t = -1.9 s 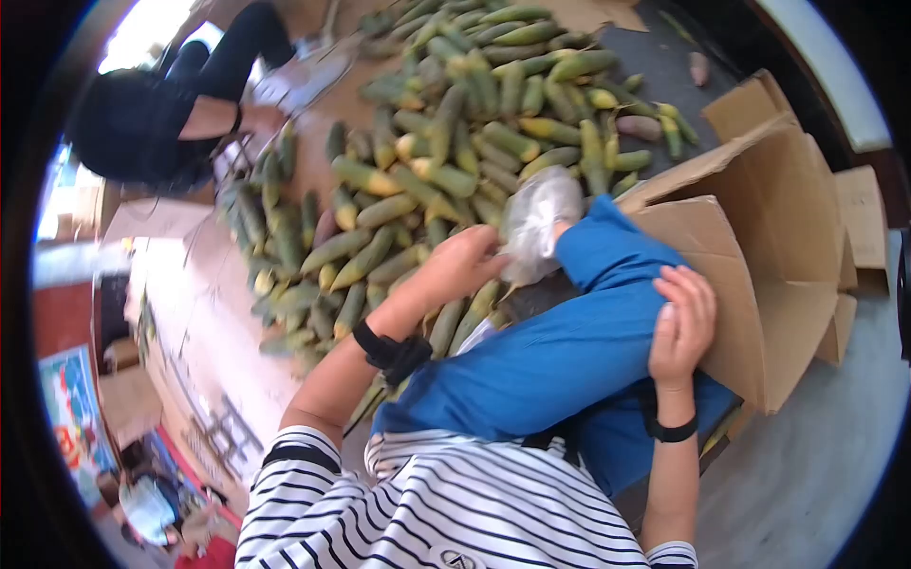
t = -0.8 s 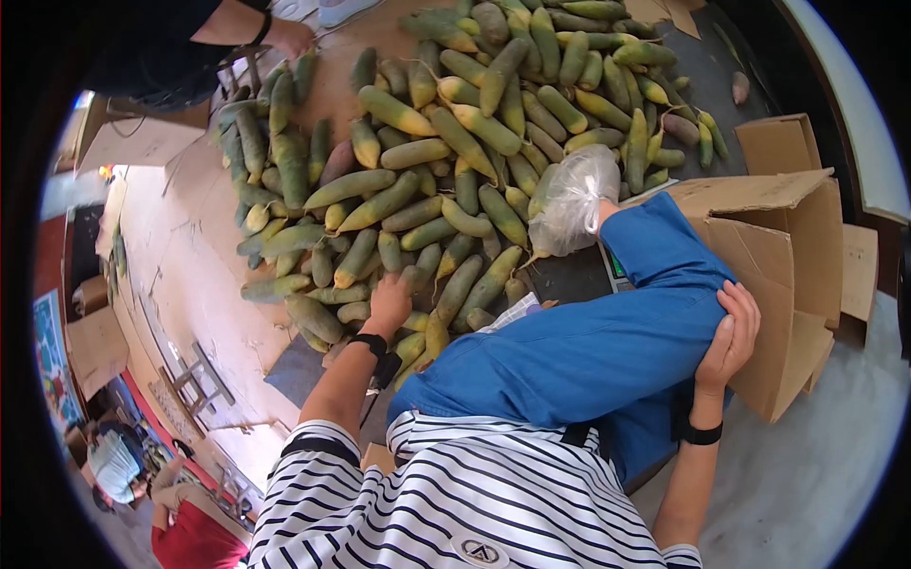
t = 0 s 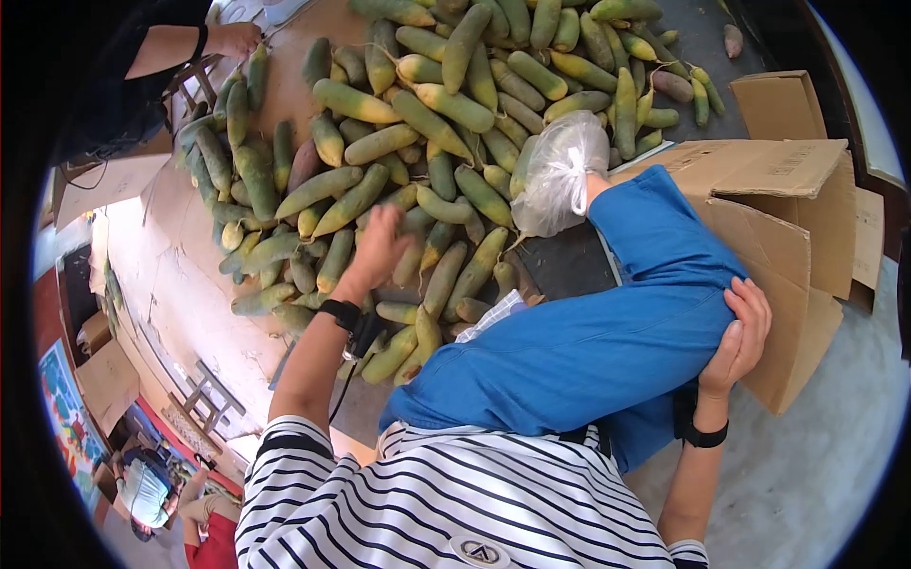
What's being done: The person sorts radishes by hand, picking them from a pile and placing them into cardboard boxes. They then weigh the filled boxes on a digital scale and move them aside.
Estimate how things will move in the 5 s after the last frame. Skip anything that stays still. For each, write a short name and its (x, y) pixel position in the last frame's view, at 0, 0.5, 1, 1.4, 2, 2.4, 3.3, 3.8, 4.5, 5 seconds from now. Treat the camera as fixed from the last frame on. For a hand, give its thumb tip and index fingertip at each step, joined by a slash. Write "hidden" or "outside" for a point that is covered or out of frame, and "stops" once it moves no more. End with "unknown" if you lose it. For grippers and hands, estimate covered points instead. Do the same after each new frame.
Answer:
short green radish: (391, 205) (429, 85) (425, 41) stops
yellow-green radish: (427, 334) (427, 337) (452, 180) hidden hidden hidden hidden hidden hidden hidden
dull green radish: (444, 277) (444, 277) (444, 277) (444, 277) (444, 277) (444, 277) (442, 283) (494, 195) hidden hidden
left hand: (409, 238)/(399, 213) (434, 327)/(425, 310) (402, 215)/(392, 184) unknown

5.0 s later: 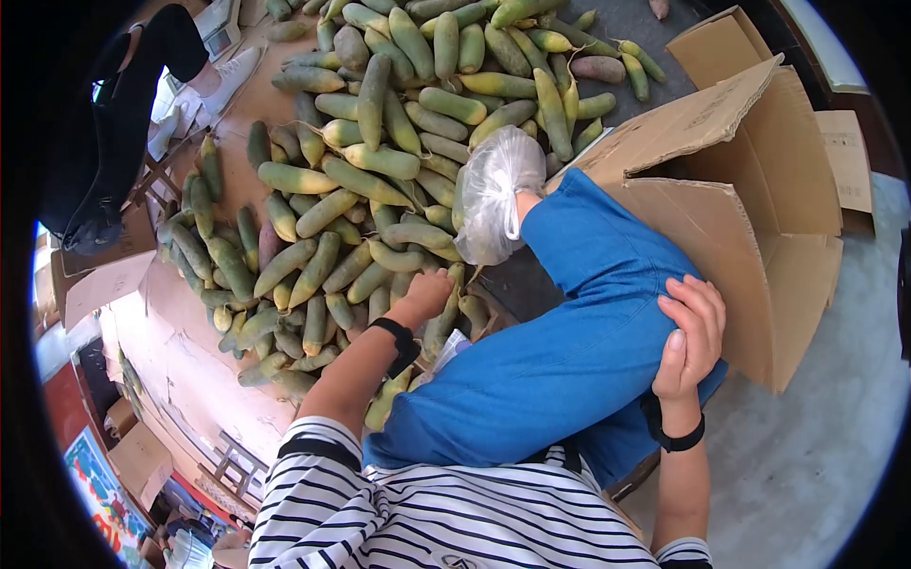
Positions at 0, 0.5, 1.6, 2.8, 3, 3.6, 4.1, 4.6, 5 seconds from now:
long yellow-green radish: (443, 314) (445, 311) (410, 332) hidden hidden hidden hidden hidden hidden
curved green radish: (474, 313) (474, 313) (474, 313) (474, 313) (474, 313) (474, 313) (455, 306) (451, 128) (750, 147)
left hand: (441, 295)/(445, 287) (460, 287)/(465, 275) (395, 322)/(372, 308) (752, 263)/(763, 230) (688, 204)/(701, 169) (438, 315)/(445, 306) (433, 312)/(432, 313) (399, 193)/(385, 191) (661, 109)/(630, 89)

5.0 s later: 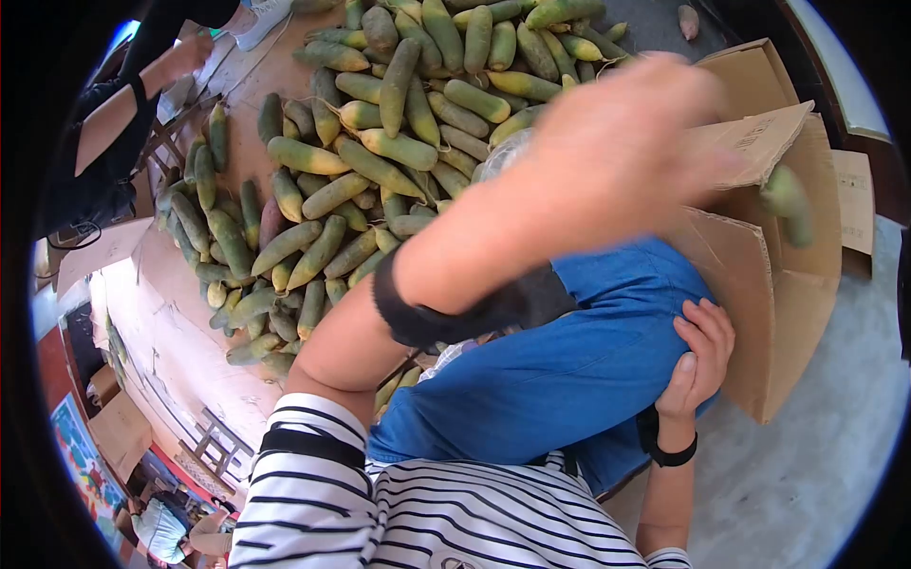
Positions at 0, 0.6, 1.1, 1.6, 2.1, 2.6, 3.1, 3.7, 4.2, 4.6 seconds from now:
stubby green radish with yellow tip: (449, 326) (444, 330) (442, 309) (451, 297) (438, 262) (873, 377) hidden hidden hidden hidden
left hand: (724, 160)/(697, 133) (429, 354)/(436, 345) (417, 334)/(429, 321) (435, 297)/(438, 291) (422, 285)/(408, 263) (803, 330)/(875, 235) (618, 408)/(655, 359) (593, 408)/(628, 394) (591, 411)/(629, 394) (586, 411)/(622, 396)
right hand: (687, 353)/(679, 321) (686, 356)/(681, 324) (689, 354)/(679, 324) (687, 352)/(678, 324) (692, 348)/(682, 322) (680, 371)/(695, 343) (720, 536)/(746, 540) unknown

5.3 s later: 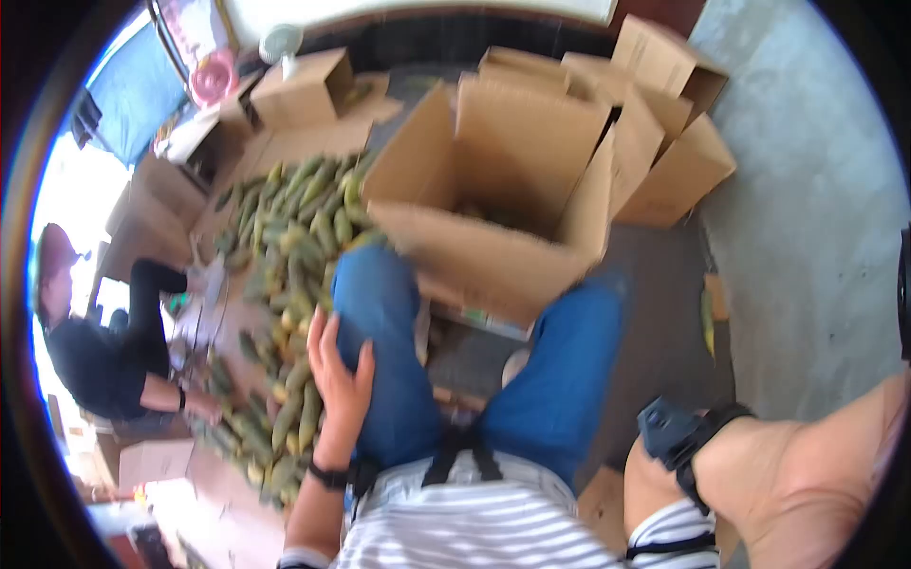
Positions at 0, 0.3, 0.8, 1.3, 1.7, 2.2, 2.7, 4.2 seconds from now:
thick dark green radish: (331, 514) (331, 514) (331, 514) (331, 514) (331, 514) (331, 514) (335, 514) (361, 481)
left hand: (363, 347)/(334, 317) (363, 349)/(330, 317) (357, 350)/(323, 323) (304, 372)/(274, 354) (345, 485)/(330, 484) (345, 522)/(338, 524) (317, 514)/(306, 513) (360, 498)/(340, 485)

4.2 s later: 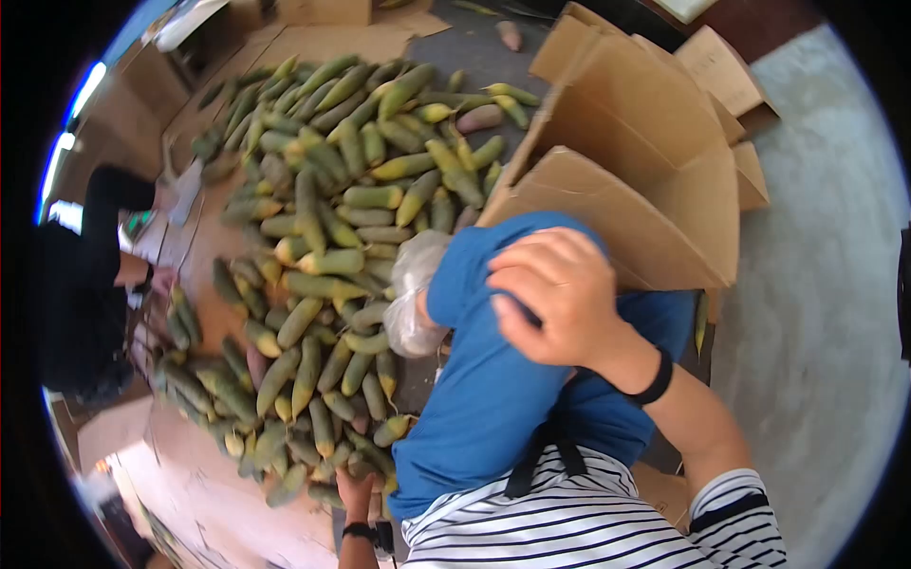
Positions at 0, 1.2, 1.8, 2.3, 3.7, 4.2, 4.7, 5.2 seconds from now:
left hand: (372, 476)/(347, 461) (626, 209)/(627, 178) (630, 205)/(631, 177) (616, 311)/(607, 257) (352, 470)/(345, 468) (397, 482)/(389, 483) (400, 464)/(401, 468) (382, 463)/(398, 466)
right hand: (504, 299)/(508, 285) (593, 295)/(595, 278) (593, 294)/(595, 282) (533, 318)/(540, 267) (550, 306)/(531, 287) (565, 276)/(548, 237) (576, 274)/(559, 240) (569, 278)/(556, 244)

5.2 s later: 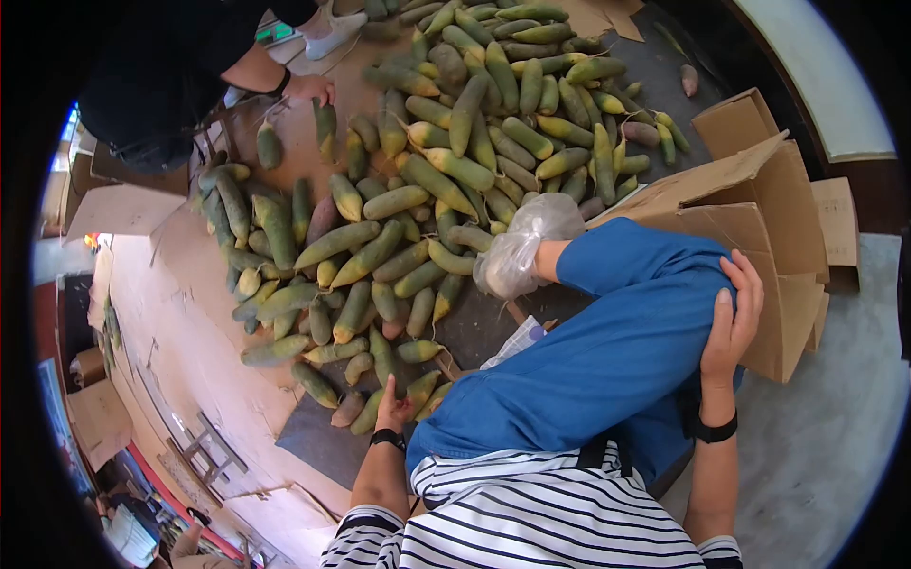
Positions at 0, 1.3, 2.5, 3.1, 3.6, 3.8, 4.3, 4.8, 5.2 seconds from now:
slender green radish: (383, 358) (759, 272) hidden hidden hidden hidden hidden hidden hidden
green radish with pale tip and root: (384, 302) hidden hidden hidden (455, 254) (525, 220) (848, 282) (835, 349) (835, 349)
left hand: (389, 374)/(399, 385) (650, 274)/(625, 262) (490, 184)/(493, 171) (481, 182)/(482, 177) (454, 264)/(438, 235) (481, 236)/(458, 201) (786, 250)/(798, 205) (660, 341)/(663, 272) (632, 316)/(615, 248)
right hand: (727, 292)/(726, 263) (741, 315)/(752, 295) (732, 293)/(730, 275) (728, 294)/(727, 275) (737, 301)/(735, 279) (739, 310)/(744, 287) (740, 318)/(749, 299) (734, 296)/(748, 275) (715, 273)/(725, 251)

